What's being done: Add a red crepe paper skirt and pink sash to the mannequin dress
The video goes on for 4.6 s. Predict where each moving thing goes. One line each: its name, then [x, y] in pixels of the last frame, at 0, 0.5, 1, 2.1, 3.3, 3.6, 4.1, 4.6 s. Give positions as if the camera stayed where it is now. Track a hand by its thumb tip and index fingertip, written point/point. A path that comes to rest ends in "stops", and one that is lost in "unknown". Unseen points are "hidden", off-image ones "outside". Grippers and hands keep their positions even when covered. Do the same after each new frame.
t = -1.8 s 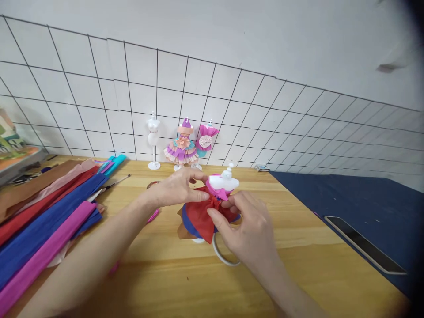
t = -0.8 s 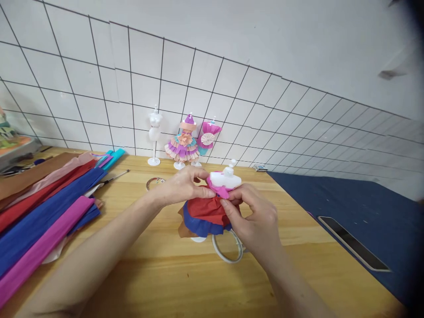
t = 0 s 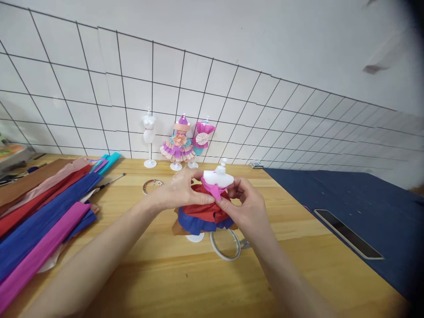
mannequin in red and blue crepe paper dress: [207, 204] [205, 200] [206, 201] [204, 196] [208, 197] [207, 195] stops
left hand: [215, 198]/[216, 188] [210, 196]/[214, 185] [212, 196]/[215, 187] [197, 187]/[197, 191] [199, 188]/[200, 192] [198, 186]/[198, 192] [197, 188]/[197, 196] [198, 190]/[197, 198]
right hand: [216, 193]/[226, 194] [212, 213]/[221, 200] [223, 208]/[223, 202] [217, 173]/[224, 177] [211, 166]/[214, 171] [222, 173]/[224, 157] [208, 190]/[209, 193] [207, 191]/[208, 196]

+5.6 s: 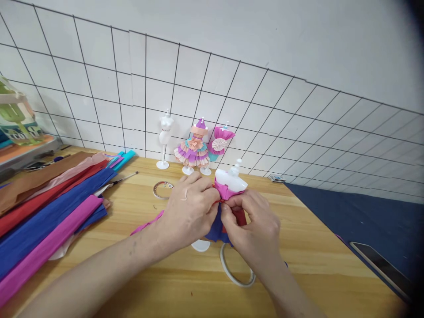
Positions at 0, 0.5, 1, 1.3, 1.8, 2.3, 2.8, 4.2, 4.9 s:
left hand: [217, 197]/[213, 208] [210, 195]/[209, 205] [211, 198]/[211, 206] [207, 199]/[210, 205] [215, 200]/[213, 210] [213, 201]/[213, 211] [211, 201]/[212, 209] [214, 193]/[211, 183] [217, 200]/[216, 185]

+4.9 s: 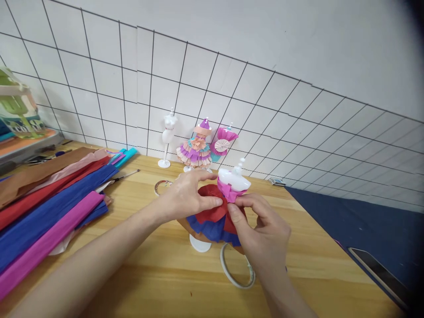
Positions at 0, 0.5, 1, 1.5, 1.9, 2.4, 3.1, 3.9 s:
mannequin in red and blue crepe paper dress: [220, 208] [223, 208] [224, 215] [223, 216] [218, 204] stops
left hand: [221, 200]/[219, 185] [227, 191]/[227, 196] [230, 194]/[232, 197] [228, 193]/[225, 202] [213, 188]/[223, 163] [223, 202]/[220, 190] [222, 202]/[220, 192] [217, 197]/[224, 189]
right hand: [231, 203]/[231, 208] [232, 202]/[230, 208] [231, 201]/[229, 209] [231, 203]/[228, 207] [232, 203]/[229, 206] [231, 202]/[230, 208] [231, 209]/[224, 206] [247, 197]/[238, 193]

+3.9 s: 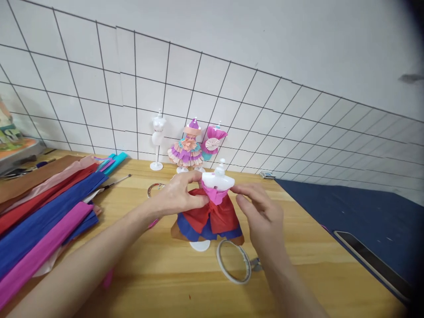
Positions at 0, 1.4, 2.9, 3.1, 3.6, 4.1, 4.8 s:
left hand: [208, 198]/[214, 189] [208, 193]/[213, 181] [209, 194]/[217, 181] [207, 195]/[214, 182] [209, 198]/[214, 183] [209, 198]/[216, 182] [212, 197]/[214, 187]
right hand: [237, 195]/[228, 192] [232, 216]/[222, 215] [226, 217]/[228, 221] [222, 217]/[222, 222] [243, 220]/[242, 220] [235, 205]/[237, 198] [222, 194]/[222, 186]

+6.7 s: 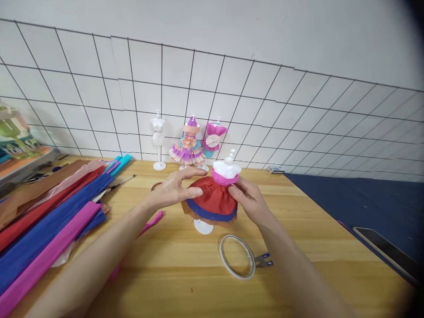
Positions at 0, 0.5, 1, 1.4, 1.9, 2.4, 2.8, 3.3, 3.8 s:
narrow pink crepe paper strip: [146, 227] [146, 227] [133, 237] [161, 273] [210, 260] [217, 252] [227, 244] [222, 199] [218, 291]
left hand: [204, 191]/[208, 175] [190, 177]/[193, 174] [133, 237]/[128, 243] [159, 274]/[153, 278] [198, 267]/[182, 263] [202, 255]/[195, 254] [184, 230]/[195, 234] [189, 186]/[192, 190] [190, 189]/[188, 192]
right hand: [228, 185]/[217, 182] [241, 185]/[226, 179] [246, 229]/[239, 232] [195, 293]/[184, 237] [235, 263]/[222, 245] [244, 254]/[235, 236] [257, 231]/[252, 226] [251, 198]/[249, 195] [237, 273]/[234, 289]

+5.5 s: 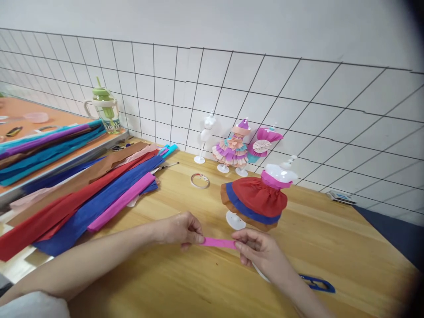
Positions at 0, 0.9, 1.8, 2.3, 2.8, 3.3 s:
narrow pink crepe paper strip: [218, 243] [158, 208] [183, 195] [176, 190] [208, 191] [206, 221]
left hand: [205, 244]/[199, 246] [157, 193]/[154, 196] [176, 197]/[179, 203] [166, 189]/[170, 193] [204, 191]/[202, 194] [206, 232]/[206, 236]
right hand: [230, 243]/[232, 241] [176, 195]/[178, 190] [179, 201]/[181, 199] [187, 254]/[174, 246] outside [311, 291]/[290, 265]

